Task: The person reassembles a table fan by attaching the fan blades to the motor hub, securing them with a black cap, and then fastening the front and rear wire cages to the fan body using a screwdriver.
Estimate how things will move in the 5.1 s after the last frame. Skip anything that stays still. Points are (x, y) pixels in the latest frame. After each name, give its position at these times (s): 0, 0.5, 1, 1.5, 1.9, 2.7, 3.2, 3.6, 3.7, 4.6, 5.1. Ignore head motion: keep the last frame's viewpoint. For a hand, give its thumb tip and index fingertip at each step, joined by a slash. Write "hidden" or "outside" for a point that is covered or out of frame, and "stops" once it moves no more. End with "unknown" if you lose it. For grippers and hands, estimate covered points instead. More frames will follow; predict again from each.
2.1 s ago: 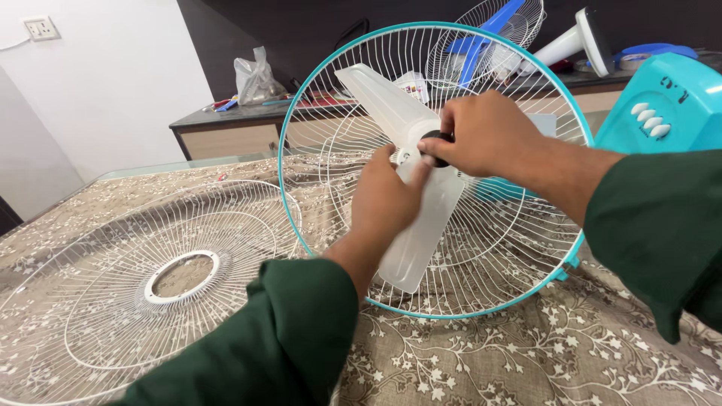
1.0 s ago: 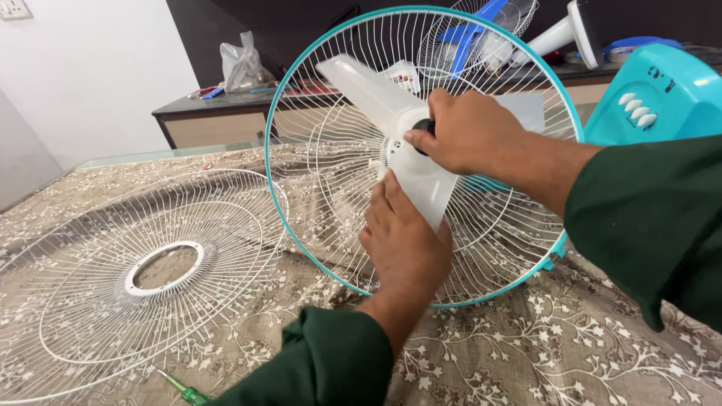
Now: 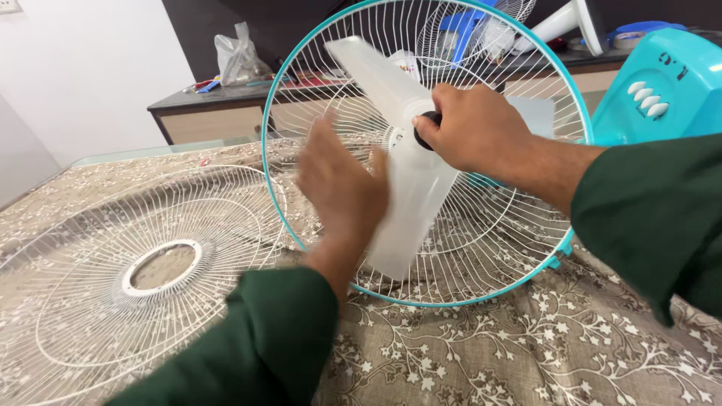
white wire front grille: (162, 268) (162, 268) (162, 268) (162, 268) (143, 285) outside (440, 82) (435, 141) (438, 129) (444, 111) (444, 112)
left hand: (380, 149)/(322, 107) (388, 209)/(370, 130) (336, 157)/(393, 100) (298, 228)/(272, 159) (213, 316)/(207, 321) outside (96, 171)/(174, 181) (259, 198)/(237, 217) (275, 183)/(246, 203) (314, 157)/(263, 157) (317, 161)/(265, 163)
right hand: (417, 123)/(442, 115) (413, 126)/(437, 118) (413, 129)/(431, 115) (413, 160)/(435, 117) (412, 255)/(423, 229) (453, 201)/(468, 164) (657, 106)/(622, 130) (585, 161)/(583, 163) (581, 149)/(585, 152) (564, 130)/(576, 129) (562, 127)/(582, 132)

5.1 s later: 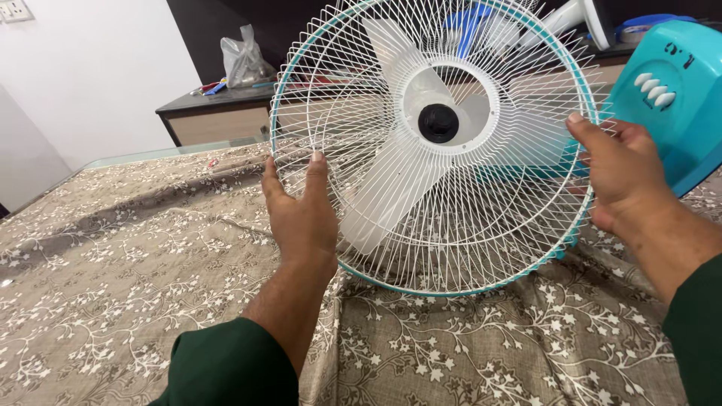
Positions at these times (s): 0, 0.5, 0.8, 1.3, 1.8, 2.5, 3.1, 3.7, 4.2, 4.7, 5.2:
left hand: (319, 158)/(267, 162) (324, 163)/(259, 167) (304, 162)/(260, 177) (313, 171)/(304, 190) (310, 170)/(291, 197) (289, 57)/(270, 101) (323, 46)/(295, 100) (296, 113)/(283, 114) (335, 184)/(303, 189) (340, 184)/(297, 188) (226, 216)/(243, 219)
right hand: (570, 119)/(591, 124) (566, 122)/(599, 128) (609, 103)/(572, 127) (591, 118)/(538, 140) (596, 121)/(547, 139) (569, 27)/(555, 59) (540, 20)/(530, 66) (584, 67)/(552, 87) (591, 108)/(559, 133) (605, 117)/(558, 136) (621, 120)/(596, 137)

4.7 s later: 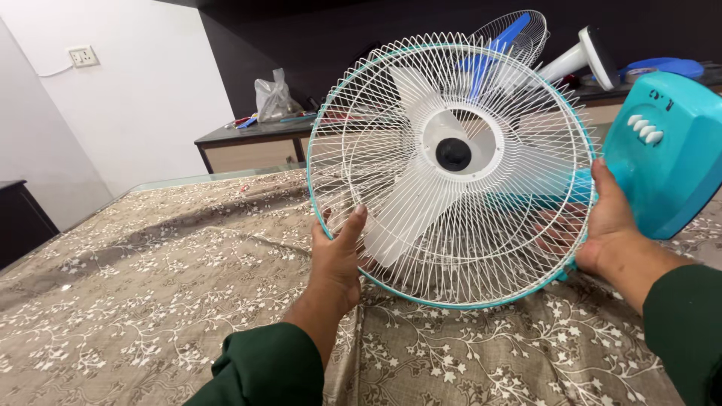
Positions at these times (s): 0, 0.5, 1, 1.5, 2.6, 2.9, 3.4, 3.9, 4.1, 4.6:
green screwdriver: (235, 377) (235, 377) (246, 387) (392, 315) hidden hidden hidden (629, 275) (642, 265) (669, 219)
brown floral tablecloth: (375, 327) (375, 327) (375, 327) (375, 327) (384, 333) (386, 331) (391, 330) (398, 332) stops
left hand: (366, 210)/(326, 214) (268, 234)/(280, 239) (253, 398)/(262, 380) (384, 331)/(390, 307) (255, 307)/(223, 288) (246, 305)/(223, 282) (246, 299)/(220, 278) (353, 303)/(328, 270) (356, 305)/(333, 271) (327, 254)/(319, 249)
right hand: (597, 158)/(559, 175) (612, 161)/(594, 176) (563, 174)/(604, 161) (468, 261)/(457, 261) (660, 260)/(663, 256) (664, 257)/(672, 253) (664, 251)/(682, 247) (621, 287)/(628, 258) (630, 289)/(643, 266) (637, 237)/(661, 249)

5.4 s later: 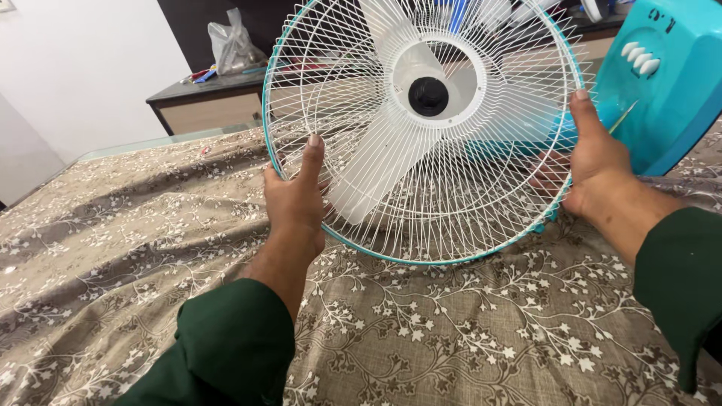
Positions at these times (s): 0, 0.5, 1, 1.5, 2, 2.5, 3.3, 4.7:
green screwdriver: (619, 122) (627, 132) (610, 162) (599, 149) (385, 269) (202, 288) hidden hidden
left hand: (317, 143)/(285, 160) (320, 158)/(278, 184) (359, 188)/(323, 204) (348, 193)/(264, 185) (366, 266)/(392, 243) (212, 279)/(203, 287) (264, 70)/(231, 84) (298, 122)/(280, 145)
right hand: (581, 94)/(558, 120) (584, 100)/(565, 126) (574, 127)/(546, 148) (544, 149)/(591, 148) (376, 323)/(387, 275) (398, 345)/(398, 309) (552, 14)/(577, 11) (568, 71)/(558, 99)

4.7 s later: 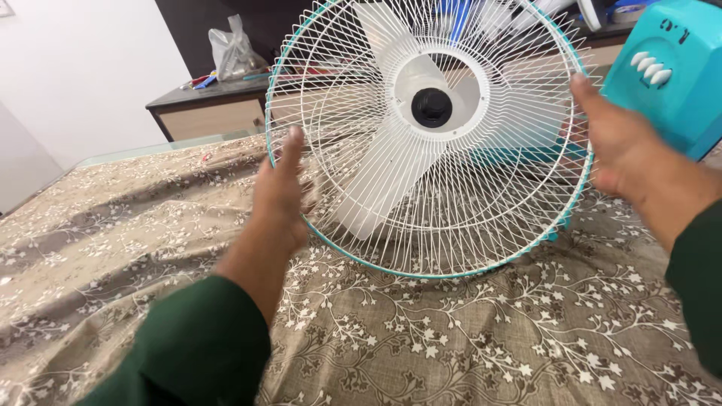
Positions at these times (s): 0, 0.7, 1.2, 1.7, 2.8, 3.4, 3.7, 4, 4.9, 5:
green screwdriver: hidden (161, 341) (161, 341) (161, 341) (161, 341) (161, 341) (158, 332) (154, 321) (433, 368) (425, 380)
left hand: (299, 131)/(280, 154) (305, 151)/(293, 173) (378, 214)/(349, 219) (390, 221)/(344, 240) (432, 245)/(399, 259) (354, 271)/(301, 255) (228, 326)/(196, 312) (179, 353)/(176, 328) (415, 364)/(431, 323) (402, 367)/(420, 339)
right hand: (577, 80)/(565, 108) (583, 107)/(578, 141) (573, 141)/(542, 160) (577, 154)/(546, 180) (522, 204)/(538, 208) (528, 205)/(574, 210) (513, 211)/(566, 185) (426, 314)/(442, 311) (446, 356)/(433, 340) (454, 381)/(443, 363)

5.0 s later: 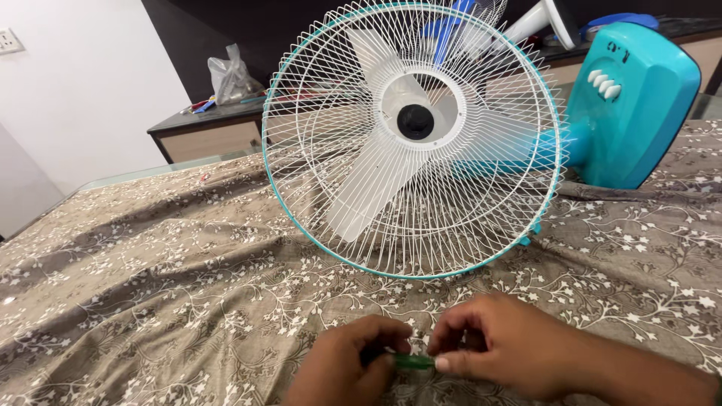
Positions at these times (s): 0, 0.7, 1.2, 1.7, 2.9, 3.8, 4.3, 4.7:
white three-blade fan propeller: (411, 125) (411, 125) (414, 129) (406, 127) (398, 114) (393, 106) (379, 109) (356, 100)
black blade cap: (415, 122) (415, 122) (418, 126) (410, 123) (399, 110) (394, 103) (376, 106) (349, 97)
white wire front grille: (420, 108) (420, 108) (424, 114) (413, 110) (396, 98) (390, 92) (367, 97) (336, 88)
teal table fan body: (468, 166) (468, 166) (468, 168) (461, 164) (466, 158) (458, 150) (448, 141) (419, 133)
green screwdriver: (411, 362) (166, 364) (180, 361) (180, 361) (180, 361) (180, 361) hidden hidden
left hand: (392, 356)/(409, 330) (145, 340)/(136, 331) (337, 198)/(310, 229) (326, 195)/(324, 201) (293, 153)/(291, 166) (372, 214)/(307, 185) (352, 213)/(298, 193) (304, 194)/(285, 182)
right hand: (439, 365)/(430, 351) (541, 206)/(545, 207) (559, 109)/(525, 132) (539, 117)/(517, 119) (515, 173)/(522, 174) (567, 167)/(661, 114) (555, 107)/(583, 42) (483, 128)/(537, 34)

